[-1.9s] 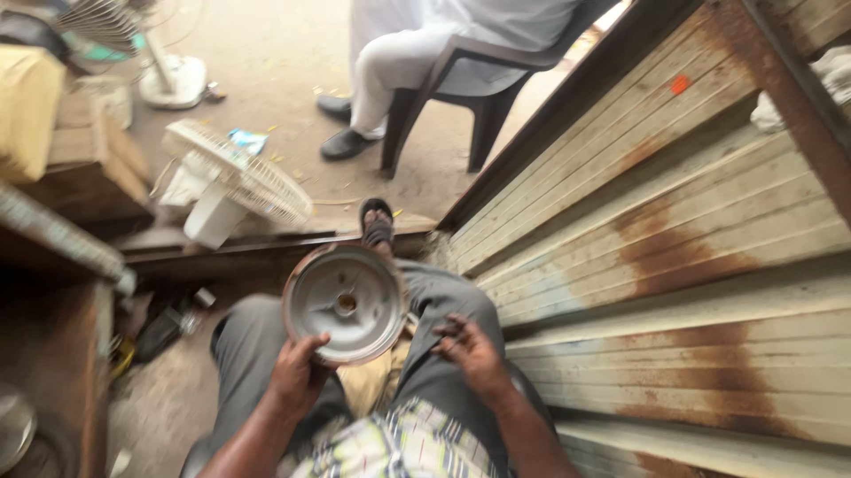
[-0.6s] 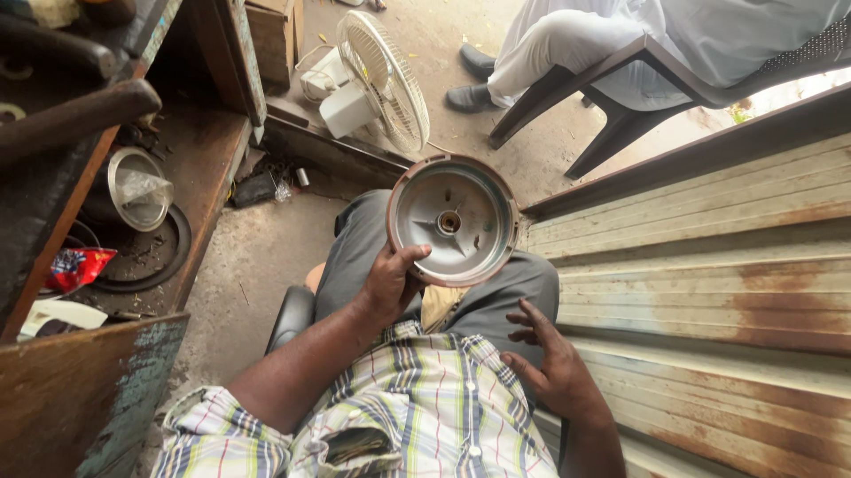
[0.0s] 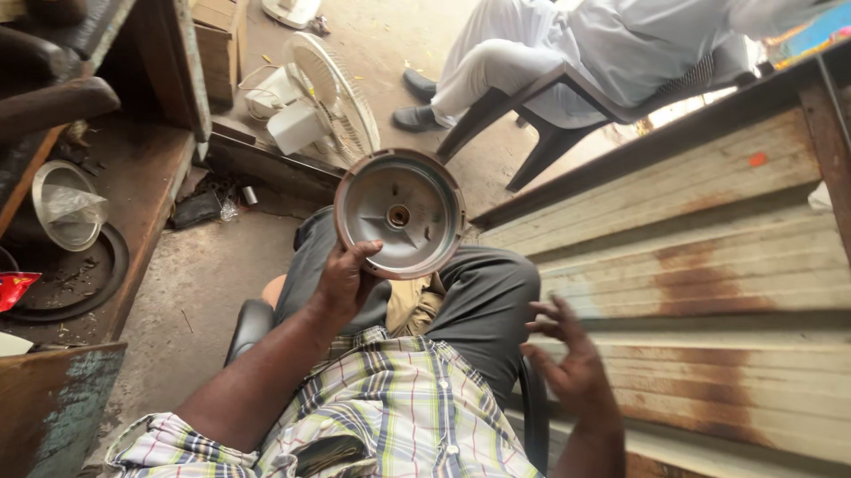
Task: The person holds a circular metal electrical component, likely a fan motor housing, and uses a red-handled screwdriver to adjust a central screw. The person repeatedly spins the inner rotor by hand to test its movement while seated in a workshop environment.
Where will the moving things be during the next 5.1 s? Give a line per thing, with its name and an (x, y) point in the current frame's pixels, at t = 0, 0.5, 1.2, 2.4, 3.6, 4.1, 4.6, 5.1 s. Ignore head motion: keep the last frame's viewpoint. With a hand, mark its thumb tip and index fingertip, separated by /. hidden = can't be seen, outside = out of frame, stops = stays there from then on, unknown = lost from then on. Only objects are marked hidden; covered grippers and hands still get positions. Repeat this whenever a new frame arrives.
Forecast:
round metal fan motor housing: (399, 214) (416, 217) (399, 256) (398, 236) (427, 248) (429, 250) (421, 251) (421, 254)
left hand: (376, 242)/(380, 223) (384, 244)/(390, 228) (368, 278)/(377, 262) (369, 252)/(372, 236) (405, 268)/(405, 253) stops
right hand: (526, 348)/(553, 294) (649, 303)/(699, 285) (525, 315)/(545, 305) (442, 301)/(456, 259) (420, 264)/(421, 251) (431, 264)/(422, 252) stops

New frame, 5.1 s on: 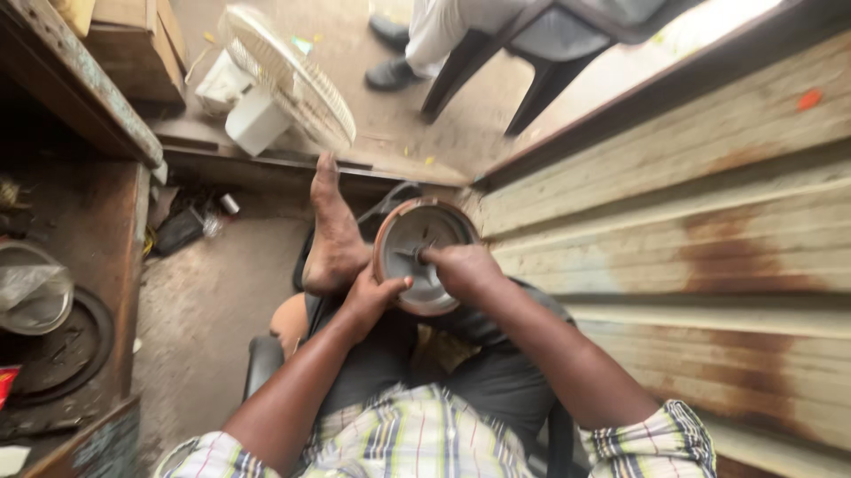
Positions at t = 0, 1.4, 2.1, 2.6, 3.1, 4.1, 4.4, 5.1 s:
round metal fan motor housing: (427, 255) (432, 245) (433, 246) (432, 244) (429, 238) (425, 236) (424, 239) (432, 245)
right hand: (440, 265)/(428, 256) (436, 272)/(432, 243) (443, 274)/(430, 248) (437, 271)/(429, 241) stops

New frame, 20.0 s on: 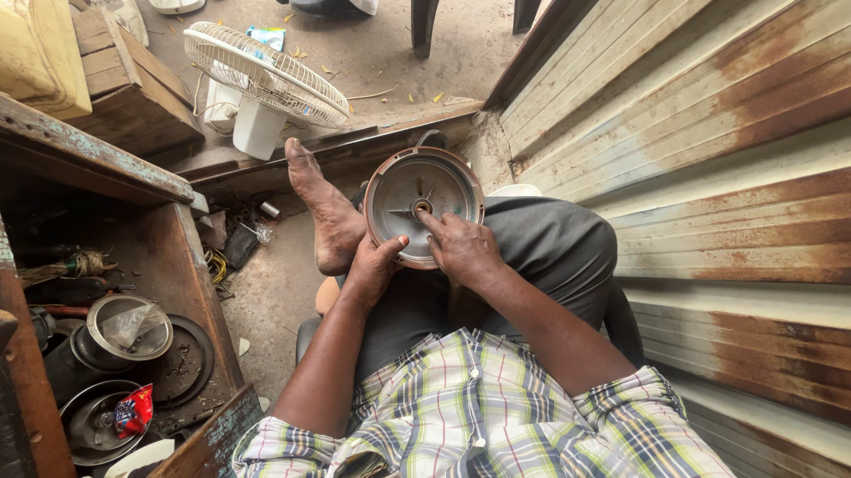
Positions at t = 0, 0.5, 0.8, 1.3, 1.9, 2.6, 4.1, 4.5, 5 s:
round metal fan motor housing: (423, 207) (425, 206) (424, 206) (424, 206) (425, 208) (423, 208) (370, 221) (354, 226) (340, 226)
left hand: (403, 237)/(403, 217) (403, 236)/(405, 216) (403, 237)/(405, 217) (404, 237)/(404, 217) (404, 238)/(403, 217) (402, 238)/(403, 218) (365, 252)/(365, 233) (348, 249)/(349, 231) (335, 253)/(334, 234)
right hand: (431, 241)/(420, 208) (430, 240)/(423, 203) (430, 240)/(423, 205) (432, 241)/(421, 206) (429, 242)/(425, 204) (429, 242)/(424, 206) (389, 250)/(375, 220) (348, 244)/(333, 207) outside

